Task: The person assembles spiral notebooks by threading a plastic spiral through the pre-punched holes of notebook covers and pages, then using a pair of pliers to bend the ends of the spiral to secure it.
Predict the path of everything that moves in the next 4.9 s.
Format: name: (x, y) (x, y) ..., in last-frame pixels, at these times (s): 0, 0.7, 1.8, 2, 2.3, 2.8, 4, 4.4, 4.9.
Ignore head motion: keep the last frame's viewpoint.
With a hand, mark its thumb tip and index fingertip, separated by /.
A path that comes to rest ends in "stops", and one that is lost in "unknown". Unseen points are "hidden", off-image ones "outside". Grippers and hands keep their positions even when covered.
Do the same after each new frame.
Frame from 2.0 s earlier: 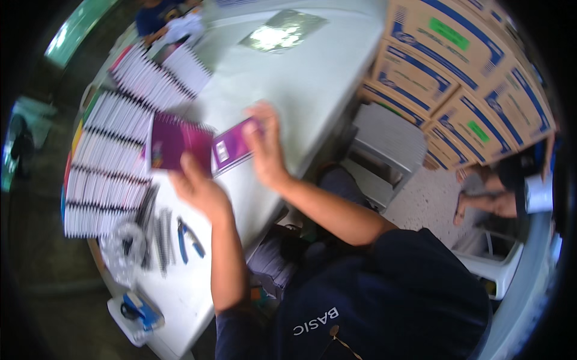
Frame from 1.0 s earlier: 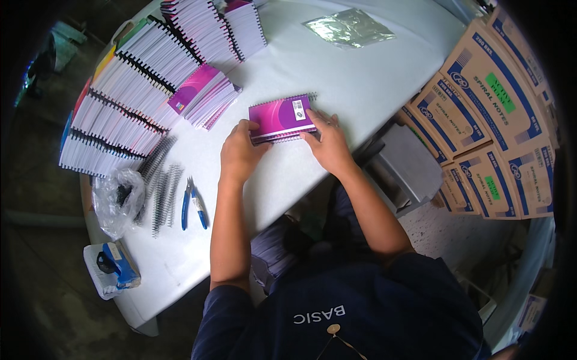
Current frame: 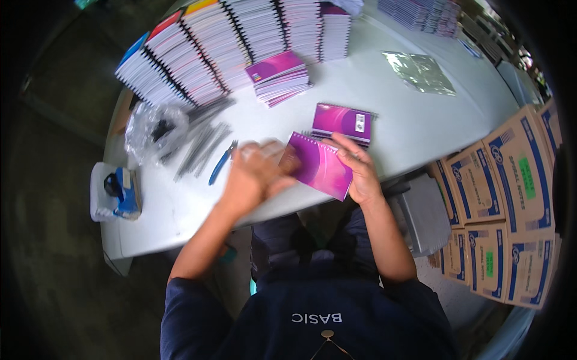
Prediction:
purple spiral notebook: (320, 166) (301, 163) (298, 166) (298, 167) (297, 168) (297, 166) (287, 210) (289, 209) (282, 203)
dark spiral binding coil: hidden (241, 149) (247, 157) (252, 154) (251, 153) (249, 151) (242, 192) (251, 192) (261, 191)
left hand: (286, 175)/(291, 160) (241, 156)/(245, 159) (262, 161)/(266, 149) (256, 155)/(261, 140) (266, 164)/(261, 150) (260, 153)/(262, 146) (283, 226)/(227, 179) (284, 206)/(219, 151) (297, 266)/(301, 230)
right hand: (341, 148)/(331, 135) (311, 167)/(302, 156) (305, 169)/(298, 156) (306, 171)/(299, 159) (306, 171)/(298, 160) (306, 169)/(299, 158) (291, 208)/(280, 197) (288, 204)/(278, 194) (289, 204)/(280, 191)

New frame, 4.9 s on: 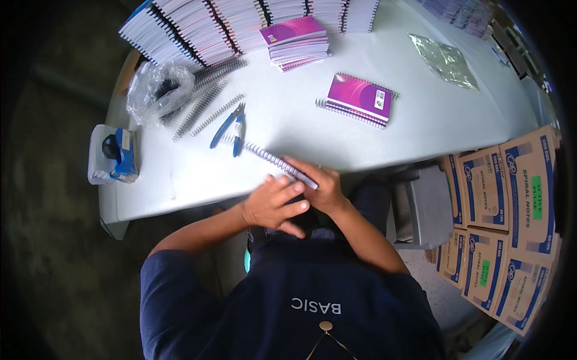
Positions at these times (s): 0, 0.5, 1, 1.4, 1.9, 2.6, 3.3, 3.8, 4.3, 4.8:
purple spiral notebook: (288, 171) (297, 168) (303, 159) (308, 155) (369, 95) (363, 98) stops
purple spiral notebook: (292, 31) (292, 31) (292, 31) (292, 31) (292, 31) (292, 31) (355, 132) (322, 132) (319, 134) (318, 134)
dark spiral binding coil: (268, 157) (263, 149) (271, 146) (271, 141) (362, 94) (357, 113) stops
dark spiral binding coil: (217, 115) (217, 115) (217, 115) (217, 115) (217, 115) (217, 115) (217, 115) (236, 100) (256, 131) (246, 137)
left hand: (296, 241)/(307, 202) (318, 173)/(293, 114) (310, 168)/(316, 152) (312, 161)/(316, 148) (349, 91)/(349, 78) (341, 114)/(328, 100) (318, 138)/(335, 129) (244, 99)/(242, 93) (268, 120)/(266, 133) (266, 110)/(255, 128)
right hand: (296, 174)/(288, 158) (296, 169)/(286, 150) (298, 161)/(294, 150) (297, 158)/(295, 153) (387, 112)/(385, 96) (377, 127)/(391, 110) (391, 118)/(366, 110) (331, 134)/(333, 118) (327, 137)/(321, 125) (324, 139)/(320, 127)

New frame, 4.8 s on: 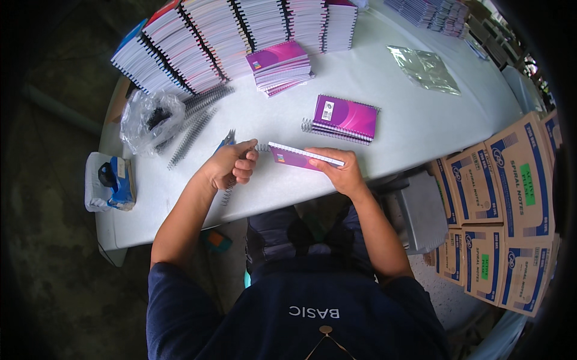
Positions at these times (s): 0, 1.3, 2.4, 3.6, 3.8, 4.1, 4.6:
purple spiral notebook: (305, 157) (275, 197) (276, 199) (262, 210) (270, 197) (284, 179) (290, 180)
dark spiral binding coil: (236, 166) hidden (239, 181) (222, 189) (221, 178) (247, 168) (257, 171)
left hand: (253, 138)/(244, 156) (264, 191)/(213, 152) (288, 260)/(281, 211) (271, 145)/(265, 128) (284, 136)/(278, 129) (306, 176)/(276, 164) (290, 193)/(291, 170)
right hand: (311, 162)/(306, 150) (285, 197)/(278, 187) (288, 199)/(281, 187) (263, 203)/(261, 198) (264, 194)/(268, 185) (280, 182)/(269, 170) (280, 186)/(271, 175)

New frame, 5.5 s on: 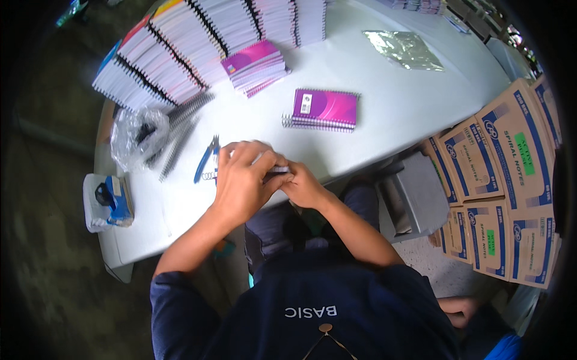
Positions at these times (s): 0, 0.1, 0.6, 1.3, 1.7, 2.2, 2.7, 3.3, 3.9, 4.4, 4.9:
purple spiral notebook: (273, 170) (298, 129) (331, 104) (323, 98) stops
purple spiral notebook: (251, 56) (251, 56) (251, 56) (251, 56) (243, 53) (289, 140) (279, 153) (282, 150) (281, 153) (270, 174) (257, 199)
dark spiral binding coil: (242, 173) (306, 107) (332, 89) (322, 84) stops
dark spiral binding coil: hidden hidden hidden hidden hidden (173, 151) (185, 150) (219, 157) (218, 156) (204, 175) (195, 182)
left hand: (280, 182)/(272, 153) (279, 138)/(237, 105) (321, 104)/(313, 94) (303, 89)/(299, 101) (254, 64)/(246, 56) (238, 147)/(221, 123) (194, 139)/(188, 136) (231, 149)/(233, 156) (239, 151)/(235, 141) (261, 183)/(234, 145) (265, 231)/(223, 191)
right hand: (274, 175)/(268, 163) (318, 137)/(314, 120) (359, 100)/(357, 96) (356, 83)/(356, 89) (362, 87)/(367, 83) (305, 141)/(297, 131) (290, 154)/(280, 146) (291, 150)/(282, 139) (289, 152)/(280, 142) (279, 178)/(269, 164) (266, 198)/(257, 188)

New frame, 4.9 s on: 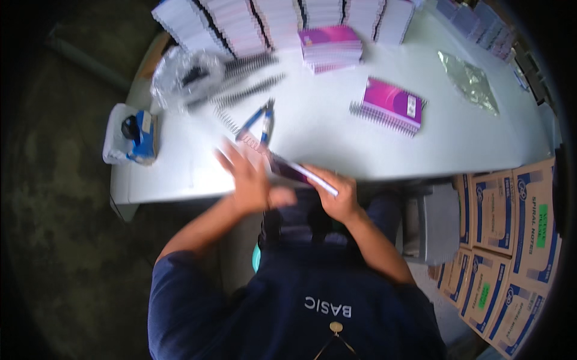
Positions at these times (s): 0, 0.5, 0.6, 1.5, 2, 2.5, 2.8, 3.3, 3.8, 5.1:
purple spiral notebook: (302, 175) (312, 172) (317, 183) (315, 175) (323, 166) (331, 167) (408, 99) (397, 100) (402, 106) (406, 107)
purple spiral notebook: (328, 35) (328, 35) (328, 35) (328, 35) (328, 35) (328, 35) (328, 35) (328, 35) (328, 35) (340, 135)
dark spiral binding coil: (243, 137) (267, 144) (261, 153) (289, 156) (296, 148) (297, 159) (406, 96) (390, 112) (396, 119) (398, 119)
left hand: (297, 209)/(271, 155) (305, 224)/(299, 173) (308, 211)/(292, 153) (326, 227)/(319, 172) (325, 173)/(335, 158) (336, 173)/(338, 157) (378, 98)/(380, 83) (375, 82)/(365, 89) (379, 100)/(374, 91) (254, 78)/(246, 72)
right hand: (310, 176)/(306, 164) (316, 177)/(308, 166) (316, 180)/(308, 169) (310, 183)/(320, 144) (310, 167)/(338, 119) (321, 165)/(342, 123) (414, 115)/(417, 101) (412, 110)/(423, 102) (417, 117)/(428, 112) (350, 142)/(343, 123)

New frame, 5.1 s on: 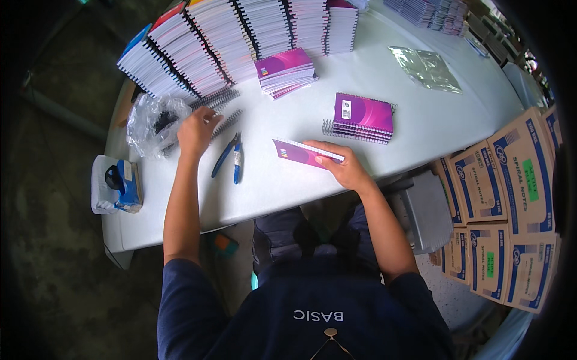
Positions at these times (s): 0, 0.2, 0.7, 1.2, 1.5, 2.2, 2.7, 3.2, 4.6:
purple spiral notebook: (307, 154) (310, 153) (309, 153) (307, 158) (307, 159) (301, 170) (293, 183) (293, 203) (300, 181)
dark spiral binding coil: (200, 129) (243, 132) (250, 147) (267, 146) (263, 144) (252, 149) (248, 155) hidden (271, 172)
left hand: (218, 116)/(211, 111) (243, 130)/(243, 134) (267, 141)/(266, 144) (275, 150)/(279, 132) (266, 154)/(272, 142) (282, 159)/(267, 121) (298, 227)/(276, 173) (293, 212)/(263, 161) (301, 188)/(306, 174)
right hand: (316, 159)/(306, 143) (319, 160)/(310, 143) (319, 161)/(309, 146) (317, 164)/(310, 152) (315, 165)/(306, 151) (310, 177)/(303, 160) (306, 187)/(296, 174) (298, 195)/(283, 185) (291, 183)/(301, 139)

